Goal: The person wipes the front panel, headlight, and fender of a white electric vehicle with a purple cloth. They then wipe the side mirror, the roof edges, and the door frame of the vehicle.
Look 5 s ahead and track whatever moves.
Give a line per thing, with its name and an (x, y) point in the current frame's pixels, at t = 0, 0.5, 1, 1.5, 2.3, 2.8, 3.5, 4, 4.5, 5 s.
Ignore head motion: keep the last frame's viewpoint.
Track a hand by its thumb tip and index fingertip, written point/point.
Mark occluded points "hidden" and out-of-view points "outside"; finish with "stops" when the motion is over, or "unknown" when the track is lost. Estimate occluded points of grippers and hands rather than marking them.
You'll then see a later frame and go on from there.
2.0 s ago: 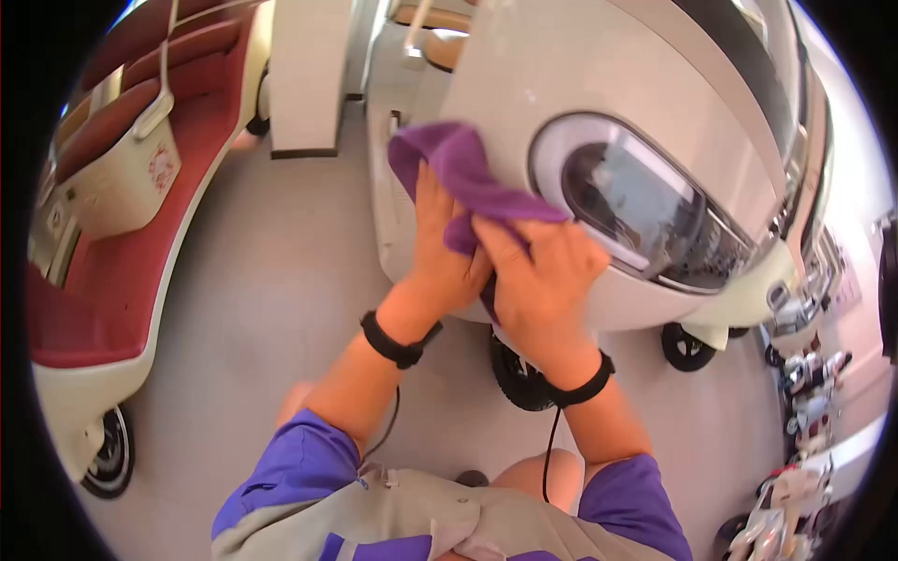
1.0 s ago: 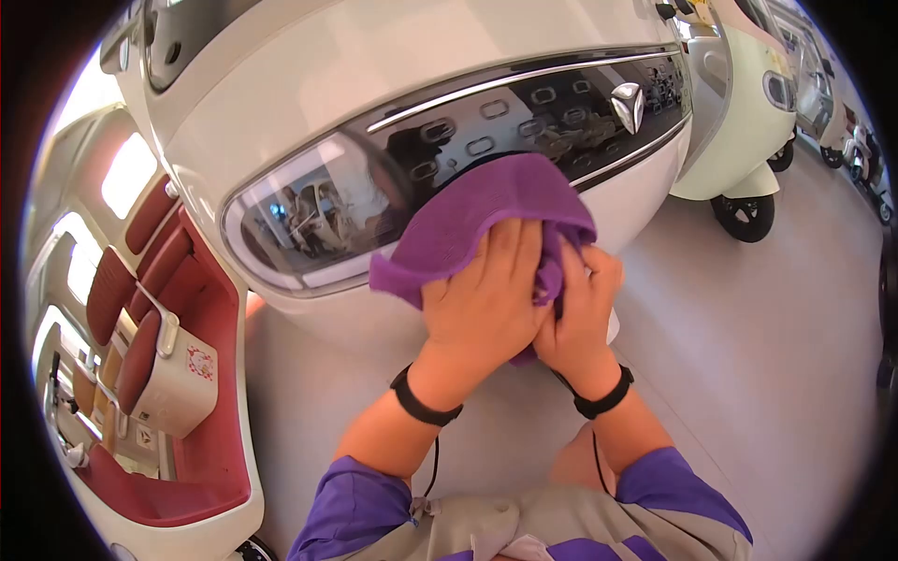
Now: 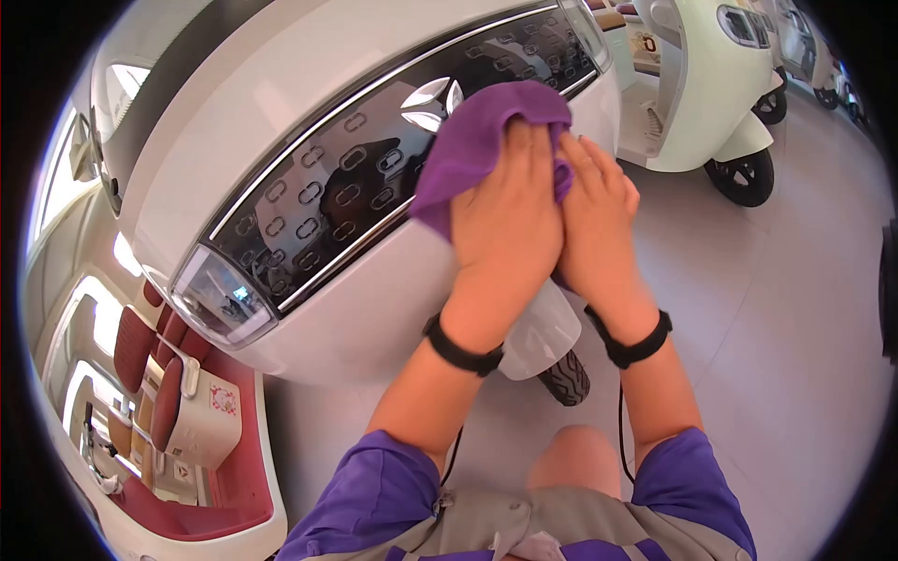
purple cloth: (488, 147) (452, 165) (324, 362) (275, 374) (339, 389) (313, 386) (371, 377) (363, 379) (299, 379) (358, 398)
left hand: (547, 173)/(533, 118) (520, 206)/(495, 132) (352, 381)/(325, 356) (304, 384)/(278, 365) (353, 386)/(342, 372) (326, 394)/(305, 375) (373, 369)/(384, 358) (390, 379)/(374, 364) (308, 384)/(278, 366) (368, 382)/(355, 368)
right hand: (557, 206)/(553, 162) (521, 196)/(509, 142) (368, 374)/(339, 367) (303, 405)/(283, 402) (360, 407)/(334, 403) (350, 412)/(320, 404) (384, 409)/(362, 399) (405, 406)/(386, 399) (378, 427)/(355, 427) (405, 424)/(386, 421)

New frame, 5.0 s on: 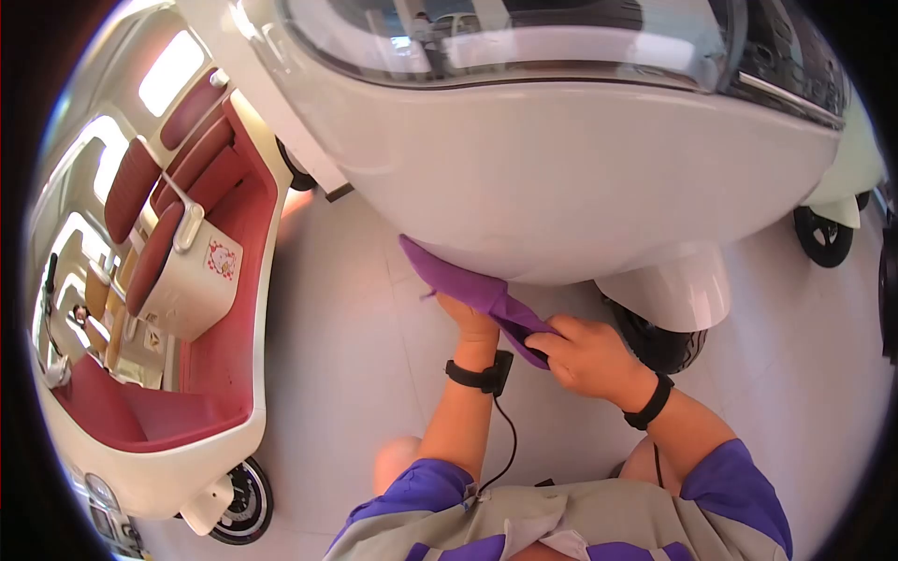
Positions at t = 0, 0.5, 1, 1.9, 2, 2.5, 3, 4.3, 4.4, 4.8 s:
purple cloth: (483, 295) (513, 249) (713, 180) (743, 234) (704, 225) (534, 297) (531, 286) (644, 288) (712, 269) (698, 269)
left hand: (501, 275)/(476, 250) (590, 277)/(587, 235) (660, 263)/(647, 178) (658, 281)/(685, 240) (653, 284)/(660, 245) (550, 306)/(551, 293) (533, 284)/(533, 242) (602, 300)/(599, 269) (653, 291)/(664, 267) (633, 288)/(640, 248)
right hand: (556, 350)/(535, 340) (592, 322)/(587, 295) (813, 195)/(827, 158) (777, 203)/(806, 176) (748, 214)/(768, 185) (566, 308)/(551, 300) (570, 278)/(589, 267) (662, 255)/(680, 257) (741, 235)/(751, 236) (692, 223)/(716, 197)

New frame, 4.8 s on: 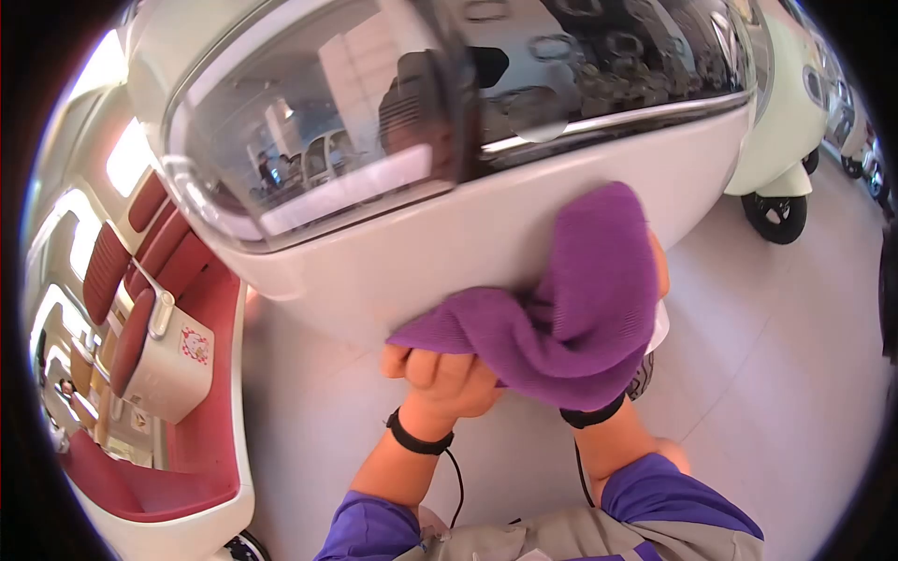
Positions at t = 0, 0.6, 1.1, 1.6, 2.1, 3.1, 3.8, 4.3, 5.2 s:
purple cloth: (561, 320) (328, 348) (392, 256) (300, 339) (363, 212) (401, 300) (345, 149) (429, 270) (632, 281)
left hand: (512, 346)/(504, 311) (364, 346)/(344, 304) (403, 335)/(365, 266) (361, 338)/(319, 277) (320, 268)/(279, 201) (390, 303)/(359, 249) (302, 202)/(258, 129) (465, 288)/(389, 198) (615, 300)/(603, 253)
right hand: (533, 281)/(551, 249) (362, 354)/(333, 333) (435, 180)/(443, 74) (338, 358)/(297, 322) (501, 312)/(462, 239) (528, 305)/(499, 260) (468, 268)/(466, 153) (557, 295)/(533, 255) (651, 275)/(655, 270)

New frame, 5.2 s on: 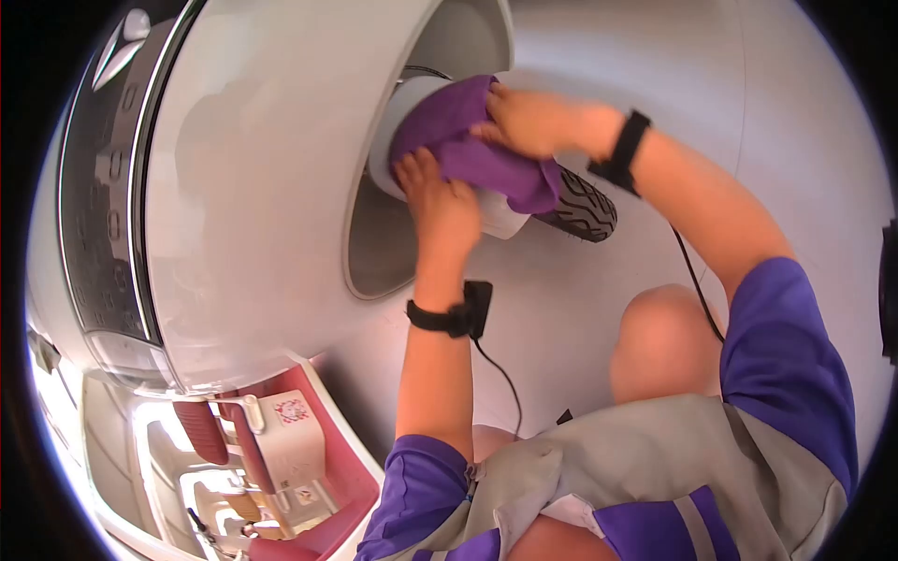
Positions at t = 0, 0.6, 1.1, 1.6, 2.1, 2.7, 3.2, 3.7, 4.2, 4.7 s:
purple cloth: (470, 147) (472, 144) (524, 133) (494, 125) (454, 192) (457, 226) (380, 370) (346, 357) (271, 397) (383, 319)
left hand: (464, 180)/(421, 148) (453, 172)/(422, 143) (538, 166)/(503, 128) (451, 153)/(439, 141) (473, 240)/(462, 225) (451, 230)/(433, 215) (374, 373)/(369, 364) (340, 349)/(329, 353) (276, 391)/(264, 394) (387, 295)/(391, 295)
right hand: (476, 130)/(497, 111) (459, 126)/(455, 112) (541, 120)/(529, 119) (514, 103)/(494, 90) (475, 208)/(446, 200) (434, 225)/(411, 210) (396, 360)/(364, 367) (348, 359)/(335, 368) (235, 389)/(229, 396) (358, 354)/(357, 351)

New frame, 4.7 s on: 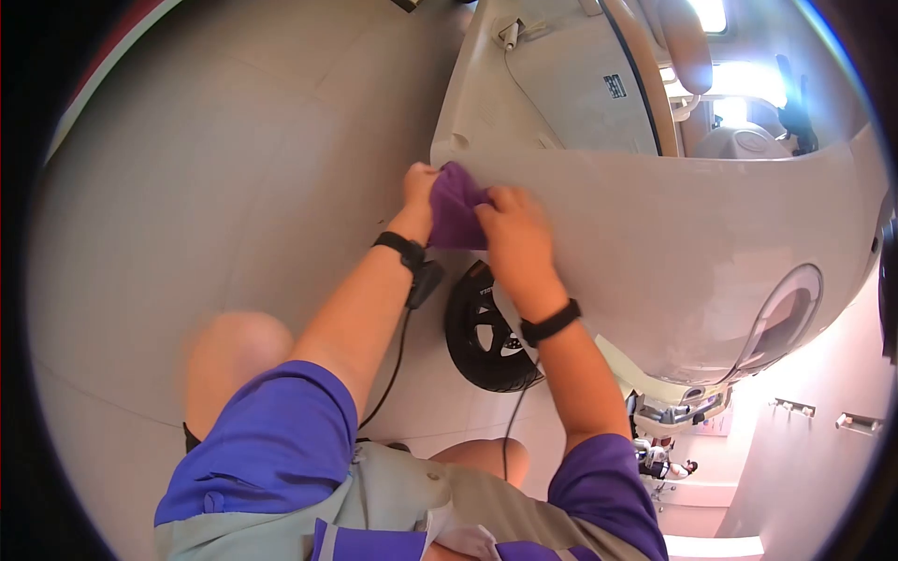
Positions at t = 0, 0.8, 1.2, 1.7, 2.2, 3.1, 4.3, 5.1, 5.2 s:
purple cloth: (457, 208) (458, 193) (612, 239) (539, 229) (649, 275) (752, 255) (674, 260) (756, 305) (767, 301)
left hand: (439, 174)/(434, 174) (442, 162)/(432, 157) (588, 206)/(589, 160) (523, 224)/(515, 194) (637, 228)/(661, 197) (665, 268)/(684, 232) (667, 266)/(689, 215) (769, 269)/(801, 272) (791, 255)/(819, 260)
right hand: (490, 225)/(481, 212) (476, 203)/(470, 196) (647, 285)/(643, 265) (543, 278)/(550, 253) (658, 309)/(681, 282) (809, 296)/(825, 260) (698, 324)/(722, 293) (699, 357)/(726, 347) (705, 351)/(732, 341)

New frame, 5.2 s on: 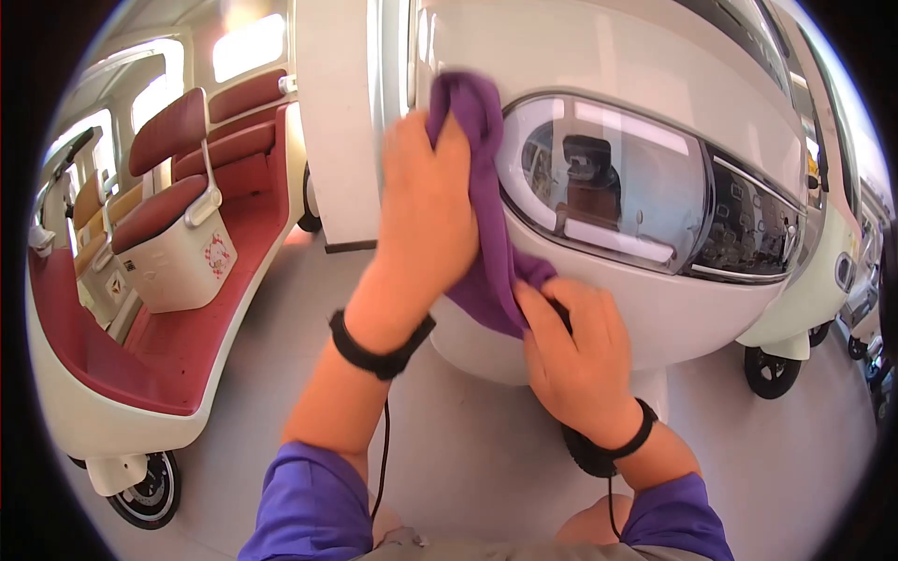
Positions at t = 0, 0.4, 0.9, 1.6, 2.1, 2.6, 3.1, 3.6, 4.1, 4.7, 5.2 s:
purple cloth: (488, 224) (478, 218) (475, 308) (454, 367) (449, 350) (450, 333) (479, 407) (455, 334) (469, 360) (504, 130) outside
left hand: (452, 172)/(462, 118) (447, 176)/(471, 132) (466, 308)/(464, 269) (454, 361)/(440, 349) (451, 341)/(438, 331) (434, 325)/(425, 313) (473, 374)/(472, 376) (452, 331)/(435, 313) (495, 352)/(472, 325) (523, 145)/(498, 102) outside
right hand: (543, 323)/(528, 290) (516, 322)/(500, 291) (525, 370)/(510, 349) (497, 395)/(481, 388) (483, 382)/(467, 377) (490, 383)/(469, 372) (469, 408)/(471, 394) (490, 372)/(477, 356) (524, 393)/(518, 381) (604, 272)/(560, 210) outside

